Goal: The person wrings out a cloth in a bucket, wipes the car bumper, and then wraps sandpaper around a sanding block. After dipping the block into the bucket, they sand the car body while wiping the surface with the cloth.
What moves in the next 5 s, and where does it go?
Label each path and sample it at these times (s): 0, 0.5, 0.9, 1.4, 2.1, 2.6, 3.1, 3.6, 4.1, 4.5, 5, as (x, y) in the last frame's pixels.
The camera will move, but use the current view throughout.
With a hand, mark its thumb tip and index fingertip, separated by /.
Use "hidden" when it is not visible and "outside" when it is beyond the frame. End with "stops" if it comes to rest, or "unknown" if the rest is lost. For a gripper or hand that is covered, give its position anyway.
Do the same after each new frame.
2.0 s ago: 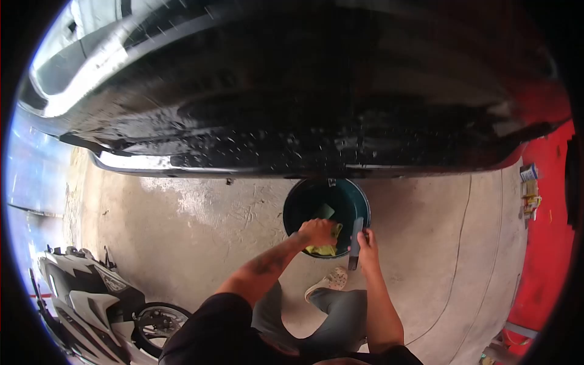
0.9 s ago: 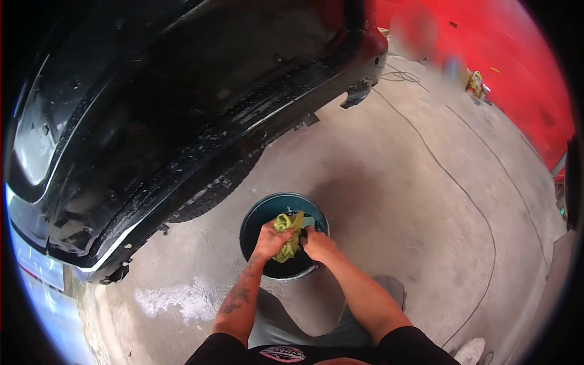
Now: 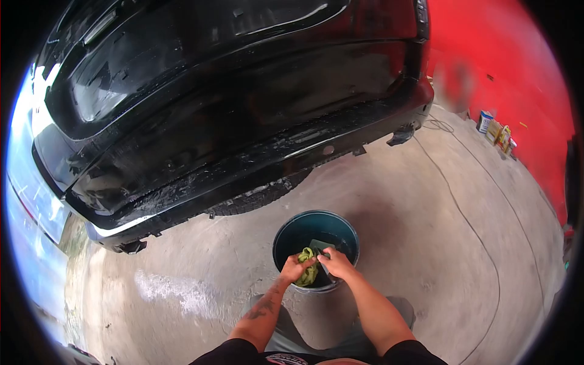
long dark sanding block with grey sandpaper: (326, 265) (327, 264) (323, 262) (323, 262) (323, 264) (324, 264) (334, 250) (338, 250) (340, 250) (340, 246) (286, 151)
left hand: (314, 259)/(312, 258) (311, 259)/(307, 253) (312, 261)/(308, 255) (312, 262)/(307, 255) (312, 260)/(308, 251) (312, 261)/(308, 247) (315, 265)/(310, 250) (314, 270)/(312, 256) stops
right hand: (318, 256)/(325, 250) (318, 251)/(319, 251) (318, 252)/(319, 249) (317, 251)/(318, 249) (313, 254)/(320, 247) (313, 253)/(324, 242) (324, 246)/(339, 230) (333, 246)/(341, 232) (331, 249)/(341, 231) (332, 243)/(341, 228) (301, 154)/(271, 149)

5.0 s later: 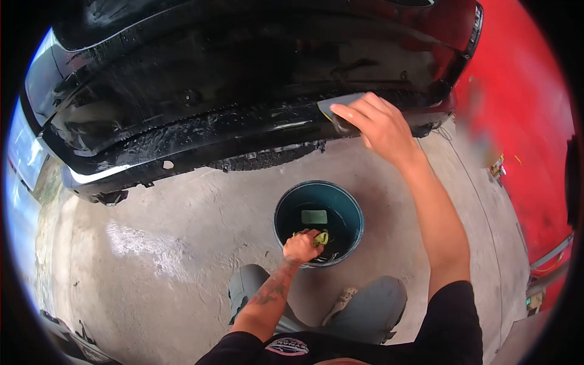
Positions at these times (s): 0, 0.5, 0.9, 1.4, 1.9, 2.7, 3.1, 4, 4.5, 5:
yellow-green cloth: (318, 239) (319, 238) (320, 242) (318, 245) (302, 231) (241, 235) (242, 235) (301, 234) (300, 232) hidden
long dark sanding block with grey sandpaper: (351, 113) (338, 101) (330, 108) hidden hidden hidden hidden hidden hidden hidden
left hand: (320, 247)/(318, 233) (320, 245)/(317, 233) (321, 248)/(319, 237) (319, 250)/(317, 241) (309, 238)/(300, 227) (228, 235)/(234, 228) (228, 233)/(235, 228) (304, 240)/(301, 227) (304, 241)/(301, 229) (292, 224)/(286, 217)
right hand: (362, 121)/(338, 106) (344, 102)/(341, 77) (348, 109)/(340, 95) (329, 222)/(327, 216) (313, 245)/(312, 244) (309, 217)/(308, 215) (310, 214)/(309, 212) (390, 328)/(400, 323) outside outside

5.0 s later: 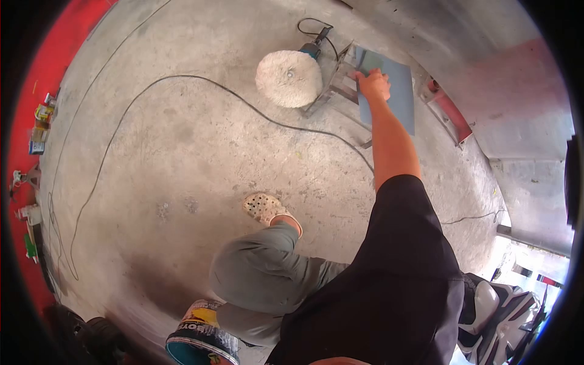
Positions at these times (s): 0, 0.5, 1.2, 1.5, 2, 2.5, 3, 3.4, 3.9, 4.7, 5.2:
yellow-green cloth: hidden hidden hidden (209, 360) (164, 308) (184, 322) (185, 323) (187, 326) (188, 328) (174, 314) (181, 325)
yellow-backed grey sandpaper: (370, 63) (370, 65) (372, 66) (364, 52) (134, 213) (140, 306) (146, 314) (146, 318) (156, 317) (141, 284) (382, 67)
left hand: (214, 354)/(215, 357) (217, 352)/(217, 357) (215, 352)/(211, 356) (208, 351)/(204, 355) (161, 311)/(153, 301) (155, 315)/(156, 305) (169, 316)/(157, 308) (169, 320)/(153, 311) (161, 323)/(161, 316) (144, 309)/(145, 299) (157, 324)/(153, 316)
right hand: (357, 74)/(372, 72) (360, 77)/(381, 76) (369, 69)/(389, 69) (374, 58)/(372, 56) (154, 225)/(167, 207) (132, 287)/(131, 275) (159, 329)/(149, 313) (152, 321)/(154, 316) (153, 303)/(154, 300) (150, 266)/(157, 260) (389, 77)/(396, 78)

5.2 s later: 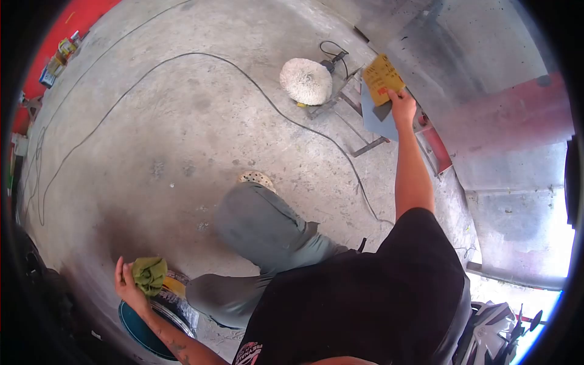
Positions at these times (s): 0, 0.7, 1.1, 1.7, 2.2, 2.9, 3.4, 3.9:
yellow-green cloth: (150, 275) (141, 313) (171, 361) (179, 345) (179, 345) (174, 348) (174, 349) hidden
small green sanding block: (159, 329) (159, 329) (159, 329) (148, 334) (142, 337) (155, 348) (158, 344) (128, 326)
yellow-backed grey sandpaper: (383, 82) (227, 99) (138, 349) (167, 356) (167, 354) (158, 357) (155, 356) (125, 333)
left hand: (124, 265)/(122, 256) (129, 320)/(125, 316) (159, 364)/(156, 364) (173, 358)/(171, 356) (170, 354)/(167, 352) (166, 356)/(159, 349) (161, 357)/(154, 352) (186, 294)/(184, 294)
right hand: (387, 90)/(392, 93) (225, 90)/(212, 73) (136, 351)/(127, 346) (162, 325)/(152, 325) (149, 346)/(139, 341) (161, 357)/(152, 360) (164, 359)/(154, 357) (131, 339)/(119, 331)

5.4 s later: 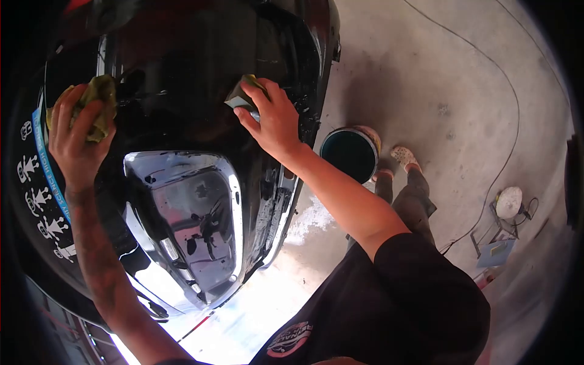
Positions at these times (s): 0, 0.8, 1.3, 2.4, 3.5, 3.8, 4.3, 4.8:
yellow-green cloth: (95, 107) (89, 115) stops
small green sanding block: (248, 98) (247, 99) (253, 109) (250, 90) (250, 98) (245, 97) (242, 112) (247, 117)
yellow-backed grey sandpaper: (244, 95) (243, 95) (249, 106) (247, 86) (246, 95) (241, 93) (238, 109) (243, 114)
left hand: (100, 115)/(94, 101) (93, 117)/(86, 107) (90, 122)/(84, 113) (89, 121)/(85, 108) stops
right hand: (240, 113)/(246, 89) (242, 116)/(246, 90) (247, 118)/(250, 94) (244, 109)/(249, 83) (245, 111)/(248, 87) (240, 111)/(245, 88) (236, 122)/(241, 99) (240, 126)/(244, 103)

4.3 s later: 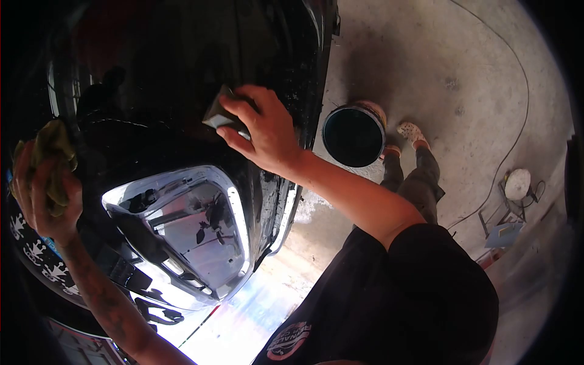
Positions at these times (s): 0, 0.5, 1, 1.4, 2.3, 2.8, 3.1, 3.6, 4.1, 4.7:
small green sanding block: (227, 113) (235, 118) (235, 111) (237, 102) (243, 110) (244, 115) (235, 60) (240, 96) (233, 66) (235, 102)
yellow-backed grey sandpaper: (222, 109) (229, 114) (229, 108) (231, 99) (238, 107) (238, 112) (229, 57) (235, 92) (228, 62) (230, 99)
right hand: (221, 126)/(223, 97) (227, 129)/(228, 102) (228, 126)/(229, 99) (233, 120)/(234, 94) (237, 122)/(238, 95) (237, 127)/(238, 100) (229, 83)/(234, 54) (236, 118)/(237, 88) (229, 87)/(234, 59) (229, 120)/(233, 91)

